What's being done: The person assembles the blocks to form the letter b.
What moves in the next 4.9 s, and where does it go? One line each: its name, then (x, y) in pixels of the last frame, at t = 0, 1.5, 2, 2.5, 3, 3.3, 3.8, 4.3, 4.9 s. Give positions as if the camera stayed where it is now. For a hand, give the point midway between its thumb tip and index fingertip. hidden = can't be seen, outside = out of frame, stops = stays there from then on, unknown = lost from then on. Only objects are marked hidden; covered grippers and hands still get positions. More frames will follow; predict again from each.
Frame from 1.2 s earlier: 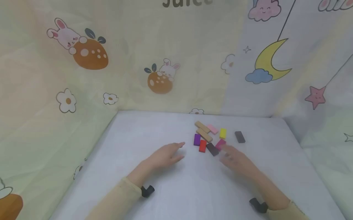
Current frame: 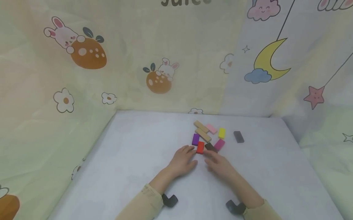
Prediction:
red block: (200, 147) (198, 152) (197, 153) (188, 157) stops
left hand: (198, 156) (190, 160) (189, 158) stops
right hand: (205, 157) (201, 153) (200, 153) (191, 157) (191, 157) (192, 156) (192, 157) (199, 148) (204, 144)

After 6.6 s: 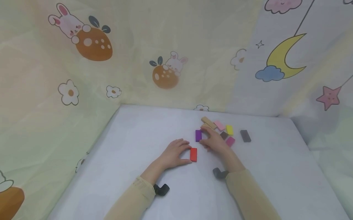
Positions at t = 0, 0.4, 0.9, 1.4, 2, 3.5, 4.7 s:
purple block: (199, 136) (197, 136) (194, 139) (194, 141) stops
right hand: (202, 134) (200, 135) (197, 139) (196, 141) stops

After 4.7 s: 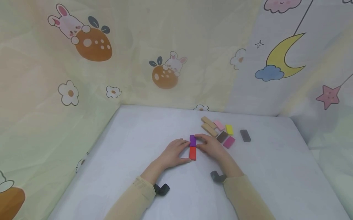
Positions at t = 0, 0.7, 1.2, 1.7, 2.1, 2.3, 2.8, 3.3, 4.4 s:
long wooden block: (210, 130) (210, 130) (210, 130) (210, 130) (210, 130) (210, 130) (210, 130) (209, 129) (202, 134)
right hand: (196, 142) (196, 143) (196, 143) (196, 142) (196, 142) (195, 143) (197, 141) (211, 132) (204, 133)

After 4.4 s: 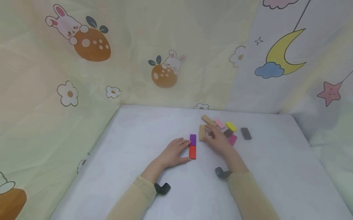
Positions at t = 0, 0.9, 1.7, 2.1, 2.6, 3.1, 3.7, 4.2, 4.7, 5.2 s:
long wooden block: (202, 133) (203, 133) (202, 133) (203, 133) (203, 133) (203, 131) (198, 126) (194, 127) stops
right hand: (205, 131) (205, 132) (205, 132) (205, 133) (206, 132) (205, 129) (200, 125) (196, 126) stops

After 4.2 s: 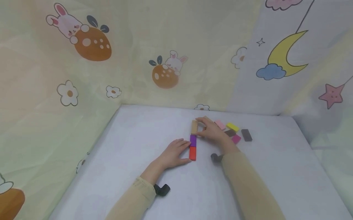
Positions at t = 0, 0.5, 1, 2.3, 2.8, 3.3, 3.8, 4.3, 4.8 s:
right hand: (196, 127) (197, 128) (196, 126) (197, 127) (196, 128) (196, 128) (212, 125) stops

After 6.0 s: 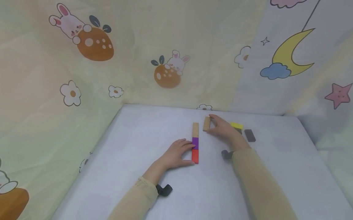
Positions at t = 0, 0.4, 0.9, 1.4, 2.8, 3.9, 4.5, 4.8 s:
long wooden block: (207, 123) (207, 123) (202, 117) (198, 116) stops
right hand: (209, 123) (209, 122) (204, 117) (200, 115) (199, 116) (200, 116) (208, 127) (229, 132)

